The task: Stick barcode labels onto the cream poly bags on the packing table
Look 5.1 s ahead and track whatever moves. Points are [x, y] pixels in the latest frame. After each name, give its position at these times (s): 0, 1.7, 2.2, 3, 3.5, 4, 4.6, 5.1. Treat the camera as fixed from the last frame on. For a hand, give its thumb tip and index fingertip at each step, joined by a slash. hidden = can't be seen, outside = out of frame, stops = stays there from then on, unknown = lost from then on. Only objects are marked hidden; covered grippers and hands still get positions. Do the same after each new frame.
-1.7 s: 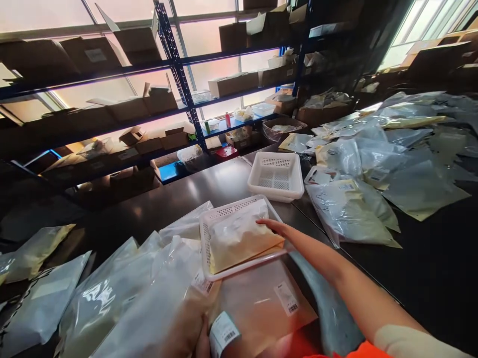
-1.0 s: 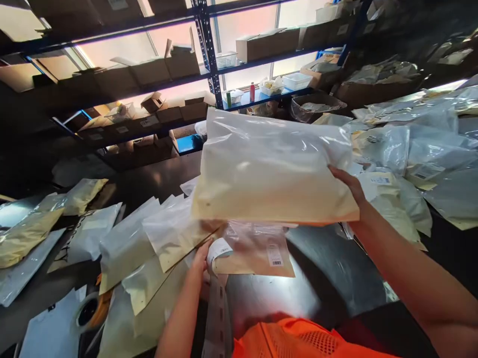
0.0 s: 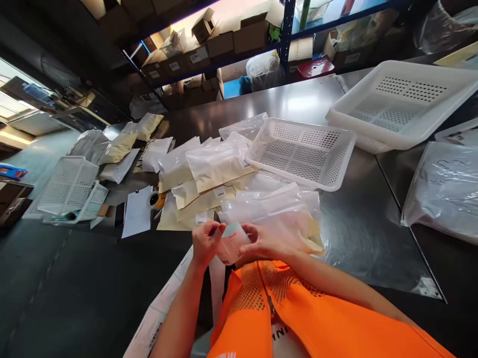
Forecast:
strip of barcode labels: [230, 244] hidden hidden [231, 239] [234, 237] [235, 236] [240, 236] [186, 206]
large cream poly bag: [269, 219] [264, 223] [266, 222] [271, 215] [267, 216] [265, 216] [276, 221] [191, 155]
right hand: [241, 247]/[234, 232] [305, 215]/[328, 200] [315, 243]/[339, 228] [323, 216]/[340, 208] [305, 234]/[314, 232] [300, 231]/[315, 228] [314, 216]/[317, 221] [307, 211]/[308, 214]

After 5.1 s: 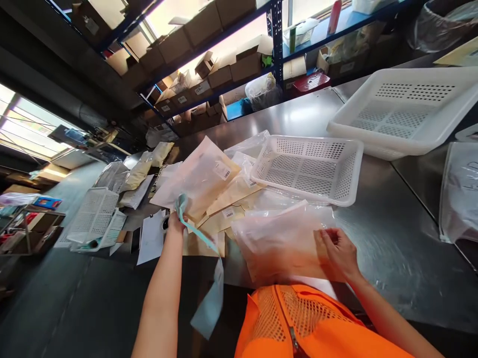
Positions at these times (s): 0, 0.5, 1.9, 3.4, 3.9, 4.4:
strip of barcode labels: [196, 231] hidden [247, 286] [235, 300] [215, 284] [253, 280]
large cream poly bag: [198, 179] hidden [204, 187] stops
cream poly bag: [282, 244] [279, 244] [278, 239] [228, 191] [208, 153] [208, 153]
right hand: [321, 231]/[324, 234] [297, 233]/[299, 230] [309, 245]/[320, 246] [238, 180]/[236, 181] [226, 214]/[229, 209] [261, 264]/[264, 259]

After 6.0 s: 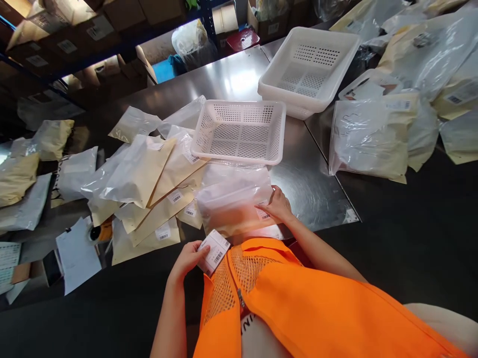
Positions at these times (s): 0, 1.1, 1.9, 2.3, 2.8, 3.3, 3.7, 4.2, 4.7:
strip of barcode labels: [214, 252] [204, 251] [180, 267] [205, 249] [222, 249] [218, 242] [214, 244] [202, 266] [199, 264]
crinkled cream poly bag: [235, 202] hidden [168, 121] stops
cream poly bag with black lettering: hidden hidden [231, 185] [231, 185] [231, 185] [231, 185] [231, 185] [233, 185] [236, 199]
left hand: [211, 245]/[210, 250] [200, 245]/[201, 250] [176, 259]/[182, 251] [206, 247]/[206, 229] [221, 242]/[211, 248] [213, 245]/[214, 245] [212, 242]/[209, 230] [199, 257]/[188, 255] [199, 249]/[195, 235]

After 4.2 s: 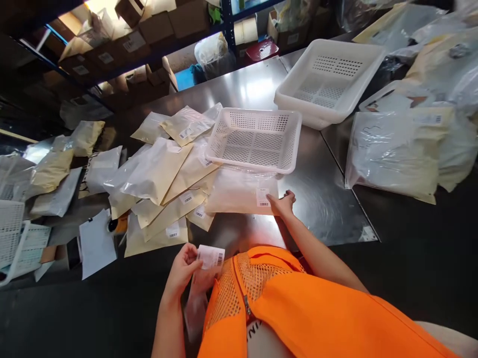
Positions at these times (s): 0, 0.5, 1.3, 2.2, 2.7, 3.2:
strip of barcode labels: [208, 268] [205, 266] [196, 289] [206, 283] [190, 316] [210, 305]
cream poly bag with black lettering: [243, 191] [245, 205] [243, 201] stops
left hand: [205, 259]/[195, 256] [206, 252]/[203, 237] [202, 253]/[201, 264] [218, 269]/[209, 248] [201, 283]/[214, 250] [221, 270]/[232, 251]
right hand: [262, 196]/[273, 190] [258, 224]/[268, 223] [204, 262]/[213, 261] [252, 234]/[257, 234] [227, 277]/[219, 263] [236, 230]/[232, 220]

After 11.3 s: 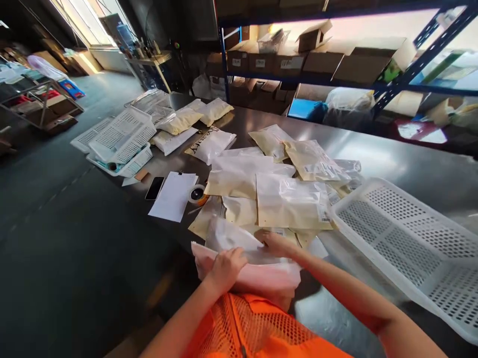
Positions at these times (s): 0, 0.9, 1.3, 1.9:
large cream poly bag: [293, 202] [281, 226] [310, 215] [310, 215]
cream poly bag with black lettering: [246, 271] [287, 305] [280, 298] [298, 299]
left hand: [240, 262]/[243, 268] [269, 309]/[276, 315] [272, 298]/[274, 304] [279, 303]/[278, 308]
right hand: [261, 248]/[260, 244] [284, 208]/[285, 199] unknown

